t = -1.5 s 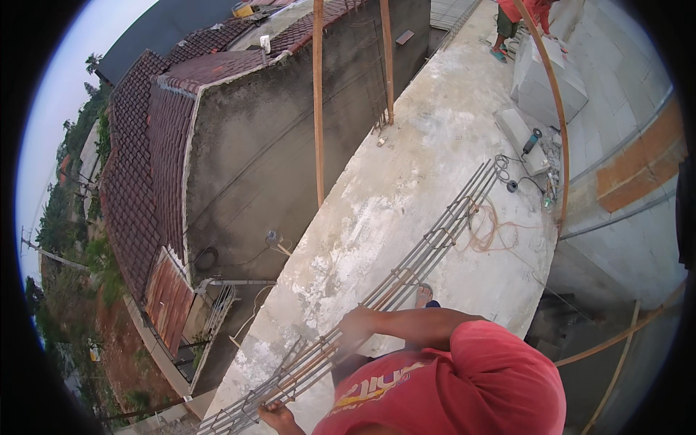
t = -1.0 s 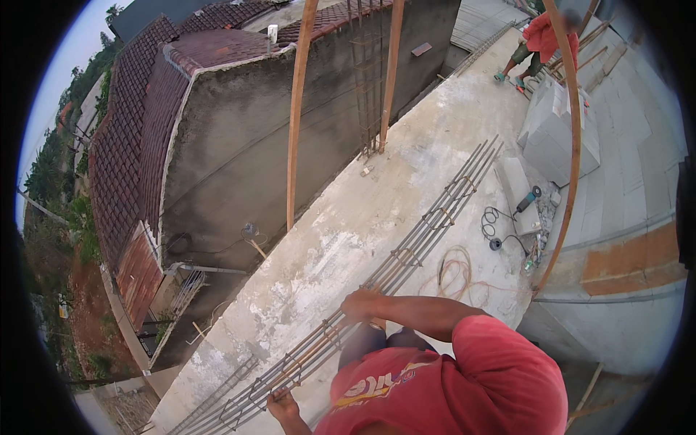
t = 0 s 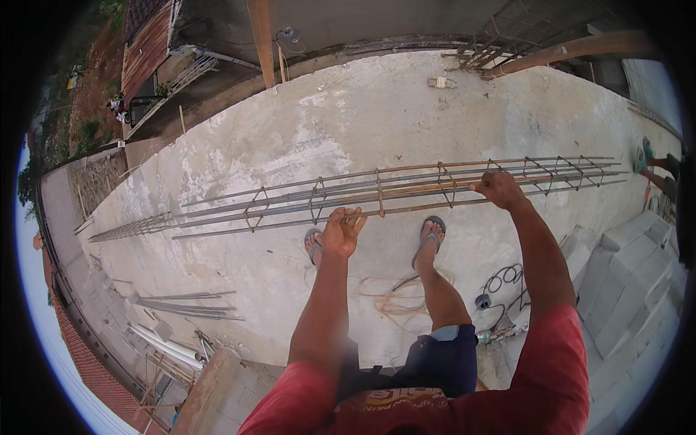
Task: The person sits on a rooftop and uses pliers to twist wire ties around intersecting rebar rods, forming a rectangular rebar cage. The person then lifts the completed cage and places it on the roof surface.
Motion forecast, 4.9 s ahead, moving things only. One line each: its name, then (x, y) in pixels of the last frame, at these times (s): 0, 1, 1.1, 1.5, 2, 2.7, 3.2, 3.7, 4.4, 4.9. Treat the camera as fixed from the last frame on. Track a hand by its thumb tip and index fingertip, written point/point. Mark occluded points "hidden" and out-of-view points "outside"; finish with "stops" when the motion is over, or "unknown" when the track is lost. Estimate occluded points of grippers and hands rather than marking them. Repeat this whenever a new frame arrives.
long rebar cage: (411, 189) (326, 219) stops
bunch of rectangular rebar stirrups: hidden hidden hidden (153, 317) (153, 317) (153, 317) (153, 317) (153, 317) (155, 315) (137, 322)
left hand: (340, 211)/(343, 209) (208, 214)/(211, 201) (152, 200)/(155, 189) (88, 345)/(87, 336) (238, 411)/(242, 411) (131, 357)/(133, 355) (127, 335)/(129, 332) (122, 312)/(123, 310) (123, 305)/(124, 302) (129, 318)/(132, 315)
right hand: (471, 188)/(487, 191) (397, 259)/(405, 251) (370, 273)/(379, 265) (299, 285)/(316, 279) (118, 270)/(120, 262) (105, 275)/(105, 271) (109, 309)/(110, 306) (134, 313)/(136, 312) (153, 311)/(154, 312) (135, 320)/(135, 319)

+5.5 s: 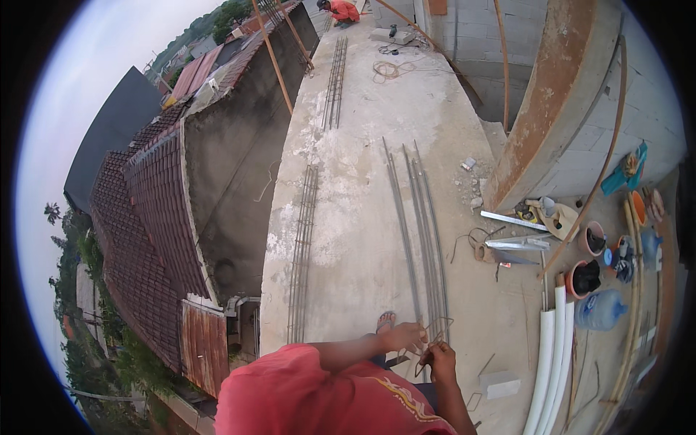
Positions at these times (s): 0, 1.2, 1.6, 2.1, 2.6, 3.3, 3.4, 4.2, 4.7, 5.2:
bunch of rectangular rebar stirrups: (428, 344) (352, 93) (346, 61) (350, 35) (355, 19) (340, 24) (337, 24) (347, 26) stops
left hand: (424, 331)/(425, 335) (332, 83)/(339, 84) (334, 54)/(336, 54) (345, 26)/(347, 29) (346, 10)/(349, 13) (332, 20)/(333, 21) (329, 22)/(330, 23) (337, 42)/(336, 47) (334, 30)/(334, 34) (341, 31)/(342, 35)
right hand: (431, 344)/(427, 347) (361, 74)/(358, 79) (350, 44)/(348, 48) (349, 24)/(350, 26) (355, 12)/(357, 16) (339, 16)/(342, 18) (336, 17)/(338, 19) (345, 23)/(346, 24) (347, 20)/(347, 21) (342, 18)/(343, 18)

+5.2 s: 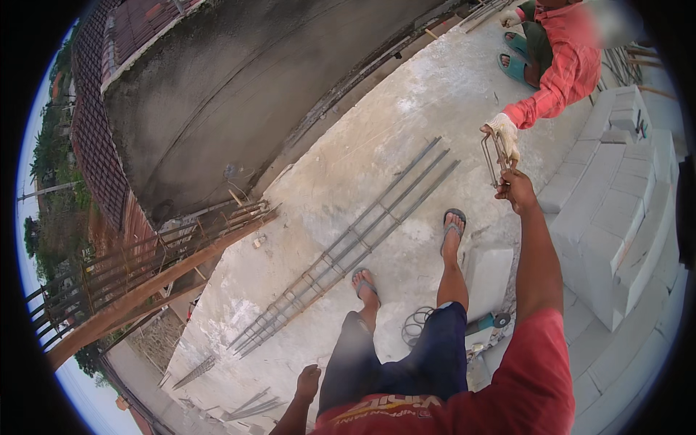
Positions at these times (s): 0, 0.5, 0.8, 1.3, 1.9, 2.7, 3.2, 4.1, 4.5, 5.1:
bunch of rectangular rebar stirrups: (496, 159) (471, 38) stops
left hand: (319, 370)/(316, 364) (379, 367)/(374, 365) (415, 375)/(406, 382) (419, 400)/(419, 398) (400, 416)/(402, 416) (402, 402)/(401, 402) (419, 340)/(415, 339) (367, 198)/(361, 194) (354, 209)/(348, 204) (302, 257)/(295, 252)
right hand: (504, 172)/(502, 176) (520, 123)/(520, 125) (517, 267)/(527, 258) (523, 329)/(526, 327) (511, 367)/(514, 366) (504, 359)/(510, 356) (489, 306)/(494, 303) (385, 200)/(387, 193) (397, 219)/(397, 213) (404, 227)/(407, 217)

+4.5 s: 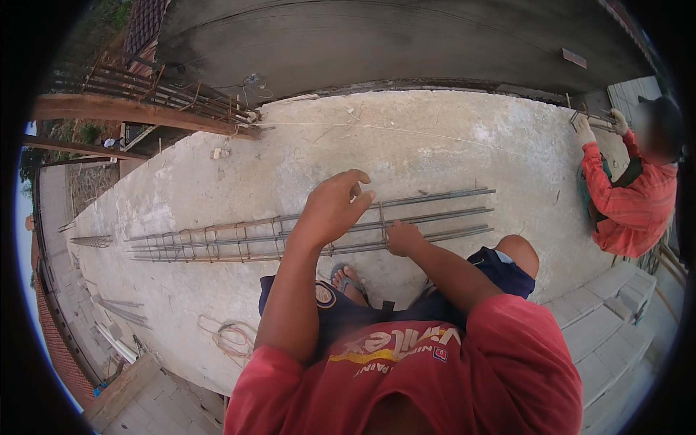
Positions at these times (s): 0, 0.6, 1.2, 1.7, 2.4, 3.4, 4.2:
long rebar cage: (294, 235) (282, 240) (285, 235) (297, 235) (328, 226) (317, 229) (315, 231)
left hand: (370, 197)/(363, 184) (251, 208)/(247, 195) (277, 264)/(273, 258) (302, 245)/(297, 242) (352, 200)/(347, 178) (413, 238)/(413, 218) (416, 264)/(416, 244)
right hand: (389, 240)/(392, 234) (388, 254)/(398, 245) (386, 255)/(406, 250) (420, 237)/(434, 235) (417, 225)/(416, 222) (421, 235)/(423, 220) (395, 233)/(396, 227)

